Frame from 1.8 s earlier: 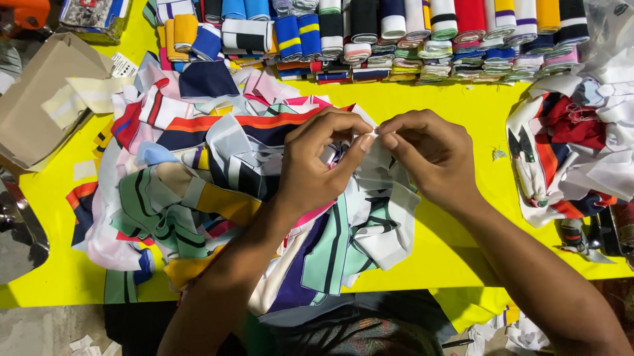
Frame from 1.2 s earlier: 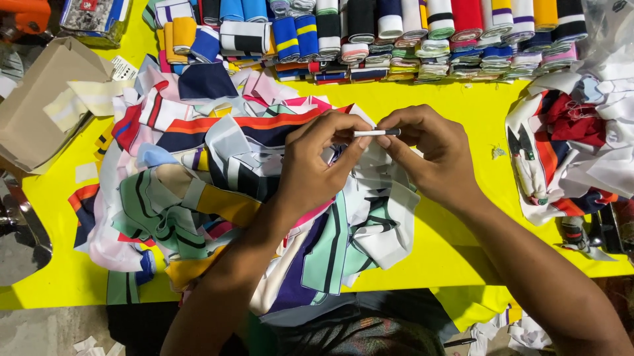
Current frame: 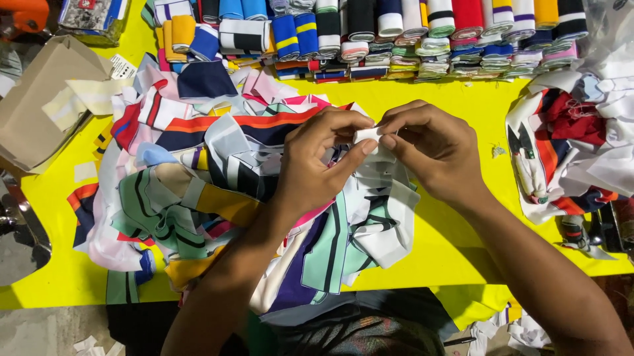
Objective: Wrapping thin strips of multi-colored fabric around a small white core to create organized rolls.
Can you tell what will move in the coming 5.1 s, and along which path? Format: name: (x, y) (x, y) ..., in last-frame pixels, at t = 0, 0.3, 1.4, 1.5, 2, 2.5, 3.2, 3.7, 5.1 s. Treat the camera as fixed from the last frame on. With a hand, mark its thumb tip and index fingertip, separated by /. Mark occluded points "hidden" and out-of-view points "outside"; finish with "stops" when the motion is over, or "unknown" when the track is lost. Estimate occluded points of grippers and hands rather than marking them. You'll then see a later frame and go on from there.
left hand: (371, 142)/(371, 123) (370, 139)/(369, 130) (363, 139)/(369, 137) (364, 138)/(370, 133) (367, 133)/(368, 126) stops
right hand: (387, 143)/(385, 127) (387, 145)/(383, 120) (400, 140)/(385, 121) (391, 137)/(383, 111) (384, 142)/(380, 124) (389, 140)/(381, 122) (400, 138)/(382, 121) (388, 136)/(381, 122) (392, 134)/(382, 123)

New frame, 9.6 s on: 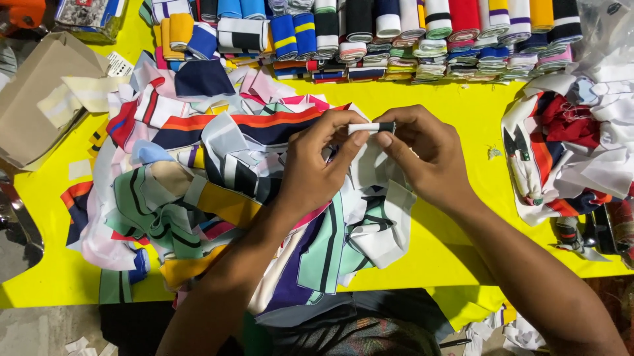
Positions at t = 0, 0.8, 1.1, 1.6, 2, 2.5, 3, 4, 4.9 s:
right hand: (386, 135)/(378, 118) (395, 137)/(380, 116) (386, 134)/(375, 115) (385, 136)/(376, 121) (389, 132)/(381, 122) (390, 132)/(383, 119) (393, 136)/(390, 121) (388, 135)/(381, 119) (371, 147)/(370, 92)

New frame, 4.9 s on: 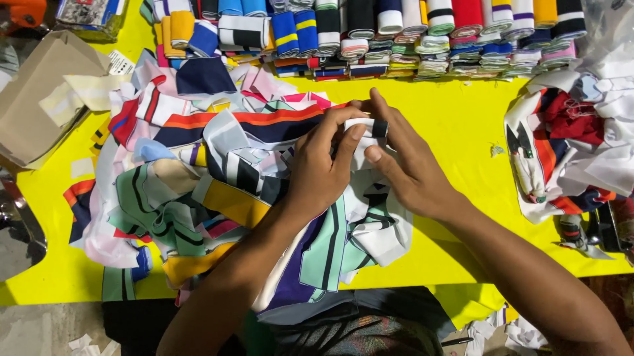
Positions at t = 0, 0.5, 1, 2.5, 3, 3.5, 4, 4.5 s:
left hand: (357, 125)/(365, 114) (361, 133)/(367, 118) (362, 135)/(369, 121) (364, 131)/(370, 124) (366, 136)/(369, 116) (362, 134)/(366, 114) stops
right hand: (373, 145)/(371, 89) (386, 134)/(379, 117) (387, 135)/(379, 117) (386, 136)/(380, 118) (387, 133)/(382, 114) (386, 134)/(377, 109) (384, 134)/(378, 113) (381, 141)/(375, 114)

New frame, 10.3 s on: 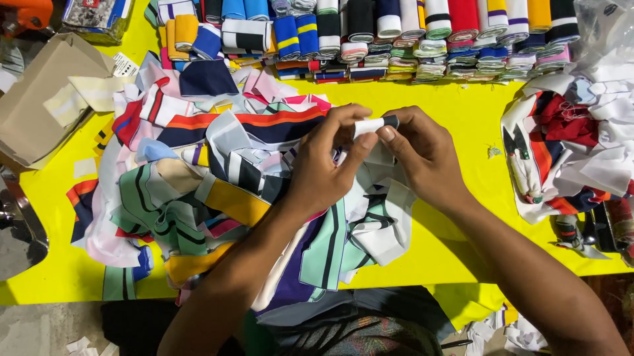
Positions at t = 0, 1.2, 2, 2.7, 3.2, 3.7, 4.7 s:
left hand: (373, 140)/(370, 112) (361, 136)/(361, 111) (369, 137)/(366, 122) (370, 138)/(371, 120) (365, 135)/(364, 115) (370, 138)/(368, 122) (371, 139)/(371, 128)
right hand: (389, 135)/(376, 126) (399, 142)/(388, 117) (385, 134)/(377, 123) stops

